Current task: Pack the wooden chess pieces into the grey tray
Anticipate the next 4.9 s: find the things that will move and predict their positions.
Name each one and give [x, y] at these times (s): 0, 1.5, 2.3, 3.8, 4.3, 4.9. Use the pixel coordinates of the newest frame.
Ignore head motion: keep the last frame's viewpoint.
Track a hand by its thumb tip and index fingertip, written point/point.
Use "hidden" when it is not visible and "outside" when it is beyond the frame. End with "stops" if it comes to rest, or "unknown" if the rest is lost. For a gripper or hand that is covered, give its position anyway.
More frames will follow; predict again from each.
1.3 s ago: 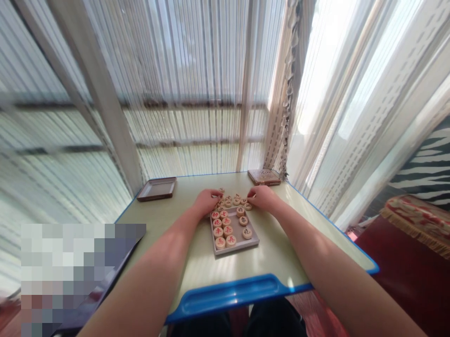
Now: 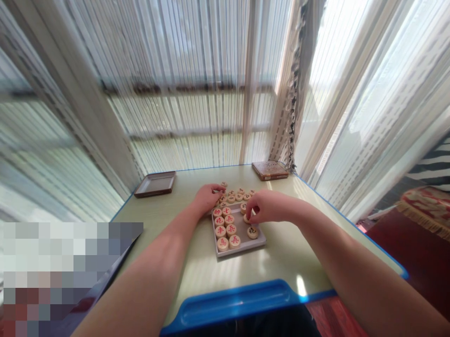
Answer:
round wooden chess piece, black character: [253, 231] [251, 229] [248, 219] [249, 229] [252, 226] [253, 225]
left hand: [224, 193]/[225, 191] [214, 194]/[221, 189] stops
right hand: [253, 221]/[248, 221] [255, 234]/[254, 226] [251, 221]/[252, 213] [254, 236]/[248, 230] [257, 231]/[250, 228] [256, 232]/[250, 228]

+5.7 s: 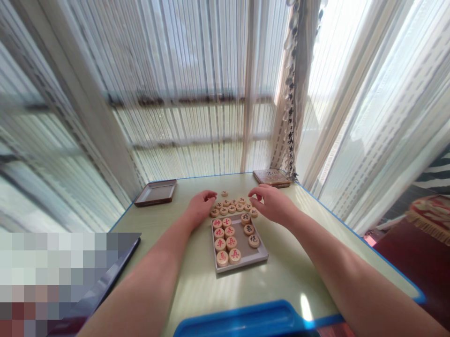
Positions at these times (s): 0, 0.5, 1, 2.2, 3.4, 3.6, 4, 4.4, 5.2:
round wooden chess piece, black character: hidden hidden hidden [244, 204] [247, 216] [246, 217] [247, 219] [247, 219] [249, 227]
left hand: [215, 200]/[219, 196] [221, 208]/[221, 199] [221, 203]/[222, 199] [223, 201]/[228, 201] [251, 230]/[252, 229] [252, 231]/[252, 231] [251, 231]/[249, 232] [249, 230]/[246, 229] [212, 199]/[215, 193]
right hand: [253, 197]/[250, 197] [259, 212]/[257, 209] [254, 203]/[248, 200] [243, 208]/[246, 207] [252, 228]/[252, 224] [251, 228]/[253, 225] [254, 232]/[251, 226] [253, 231]/[252, 226] [256, 219]/[249, 203]

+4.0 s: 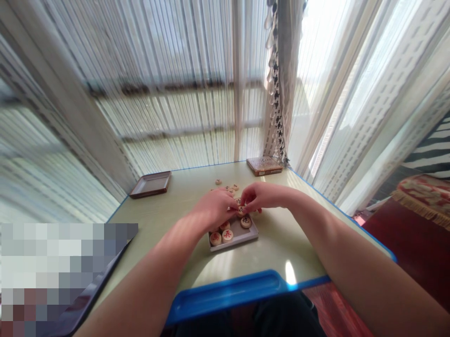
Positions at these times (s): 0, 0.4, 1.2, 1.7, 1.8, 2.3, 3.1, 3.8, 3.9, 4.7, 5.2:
round wooden chess piece: hidden hidden hidden hidden hidden hidden [239, 190] [231, 182] [231, 185] [233, 185] hidden
left hand: [243, 213]/[241, 215] [241, 212]/[238, 212] [206, 188]/[209, 182] [205, 191]/[213, 186] [206, 191]/[213, 189] [212, 190]/[210, 191] [211, 187]/[214, 181] [231, 185]/[232, 181] [231, 186]/[231, 182] [231, 184]/[230, 184] [207, 187]/[205, 188]
right hand: [245, 214]/[243, 209] [245, 213]/[245, 209] [248, 203]/[242, 189] [248, 192]/[243, 191] [247, 193]/[243, 191] [244, 195]/[242, 192] [244, 193]/[238, 190] [232, 190]/[229, 181] [231, 191]/[229, 183] [234, 190]/[231, 182] [234, 185]/[229, 176]

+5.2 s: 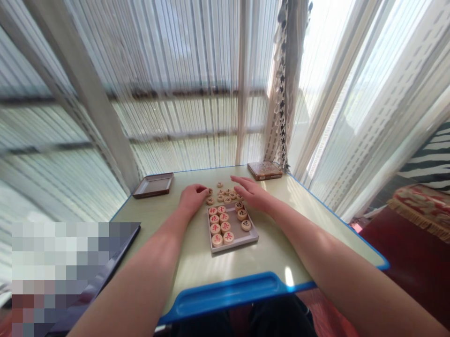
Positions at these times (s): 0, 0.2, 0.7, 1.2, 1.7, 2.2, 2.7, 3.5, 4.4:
left hand: [210, 190]/[207, 191] [212, 191]/[209, 192] [211, 191]/[210, 191] [214, 193]/[213, 192] [216, 192]/[214, 193] [215, 190]/[213, 193] [214, 191]/[213, 193] [220, 186]/[220, 185] [230, 189]/[233, 191]
right hand: [236, 188]/[231, 180] [233, 190]/[228, 188] [247, 186]/[242, 185] [252, 193]/[250, 191] [249, 198]/[247, 193] [243, 196]/[242, 195] [242, 199]/[241, 195] [248, 193]/[246, 187] [240, 193]/[236, 188]

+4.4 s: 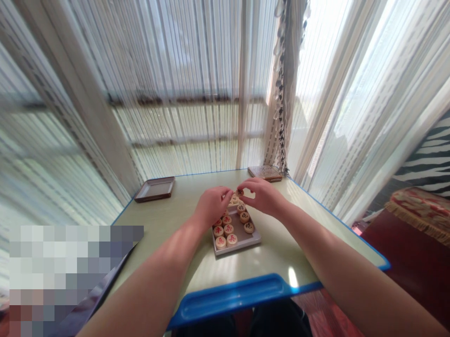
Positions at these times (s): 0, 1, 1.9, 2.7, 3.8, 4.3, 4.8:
round wooden chess piece, black character: [239, 193] [249, 220] [248, 225] stops
round wooden chess piece, black character: hidden hidden hidden hidden [225, 198] [234, 201] [242, 209]
left hand: [232, 191]/[234, 194] [231, 201]/[235, 201] [232, 202]/[236, 202] [224, 196]/[227, 192] [226, 196]/[228, 196] [231, 199]/[236, 200] [243, 214]/[241, 214]
right hand: [242, 196]/[238, 190] [256, 228]/[249, 220] [253, 228]/[248, 221] [252, 229]/[247, 222] [257, 207]/[251, 203] [256, 207]/[254, 203] [257, 235]/[254, 226]

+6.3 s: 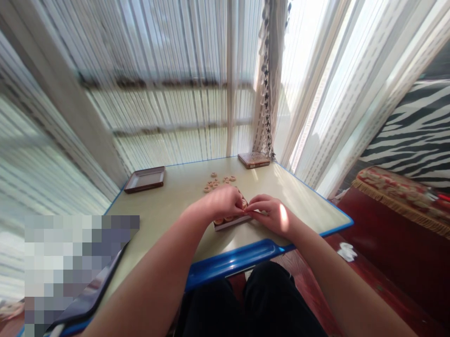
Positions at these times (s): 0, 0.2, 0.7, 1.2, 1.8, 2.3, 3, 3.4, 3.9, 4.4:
left hand: [248, 213]/[240, 215] [246, 213]/[240, 215] [243, 212]/[239, 213] [245, 214]/[245, 214] [242, 213]/[242, 215] [213, 177]/[217, 174] [210, 172]/[214, 173] [212, 172]/[214, 174] [209, 169]/[213, 167] [208, 181]/[215, 180]
right hand: [250, 212]/[244, 213] [251, 212]/[245, 212] [251, 217]/[247, 216] [253, 215]/[249, 215] [254, 216]/[250, 216] [246, 180]/[237, 176] [239, 183]/[231, 178] [240, 184]/[237, 185] stops

